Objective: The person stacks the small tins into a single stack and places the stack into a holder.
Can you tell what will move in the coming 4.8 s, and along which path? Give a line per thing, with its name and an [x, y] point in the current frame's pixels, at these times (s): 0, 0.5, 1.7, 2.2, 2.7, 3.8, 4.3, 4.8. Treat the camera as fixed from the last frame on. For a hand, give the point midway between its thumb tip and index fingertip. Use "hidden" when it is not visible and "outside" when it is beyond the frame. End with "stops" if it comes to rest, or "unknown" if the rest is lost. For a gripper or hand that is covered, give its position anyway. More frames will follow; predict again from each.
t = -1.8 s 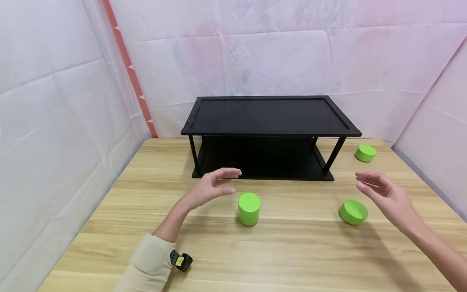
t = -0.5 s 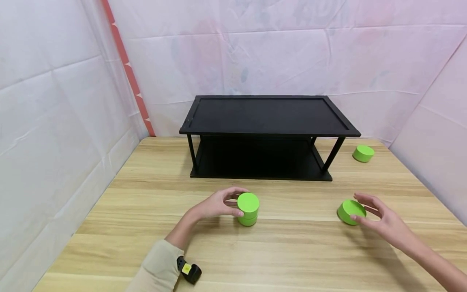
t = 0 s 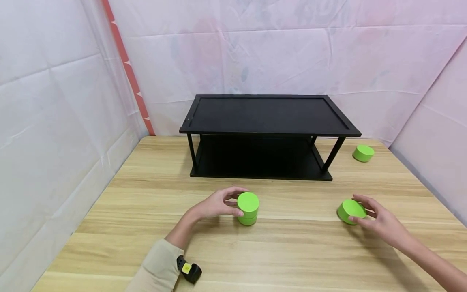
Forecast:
round green tin: [352, 212] [352, 211] [347, 208] [342, 207] [337, 207] [324, 204] [320, 202] [315, 201]
right hand: [360, 209] [358, 211] [354, 208] [349, 206] [343, 205] [331, 202] [326, 201] [322, 200]

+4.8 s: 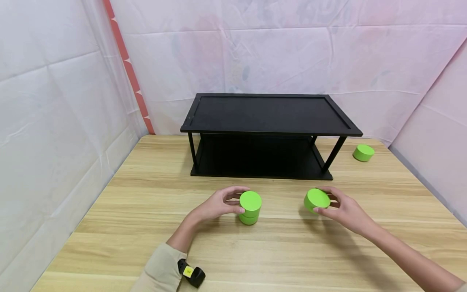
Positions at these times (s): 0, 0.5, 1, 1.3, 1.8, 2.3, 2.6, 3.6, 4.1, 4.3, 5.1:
round green tin: [317, 200] [314, 200] [311, 201] [306, 199] [303, 199] [298, 199] [296, 199] [290, 200] [287, 198] [286, 198] [279, 194]
right hand: [323, 199] [320, 200] [316, 199] [312, 199] [308, 199] [301, 200] [299, 201] [293, 201] [289, 201] [288, 200] [281, 197]

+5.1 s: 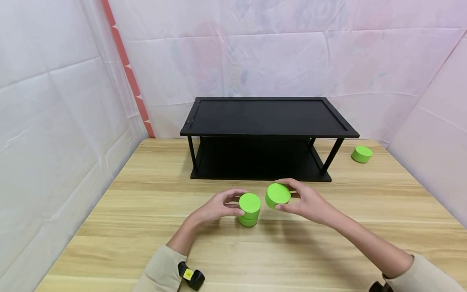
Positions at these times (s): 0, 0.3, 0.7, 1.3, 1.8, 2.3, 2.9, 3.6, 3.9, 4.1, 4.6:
round green tin: [278, 195] [276, 195] [272, 195] [264, 195] [260, 195] [254, 196] [251, 197] stops
right hand: [280, 198] [278, 197] [273, 196] [266, 196] [260, 197] [255, 199] [253, 200] unknown

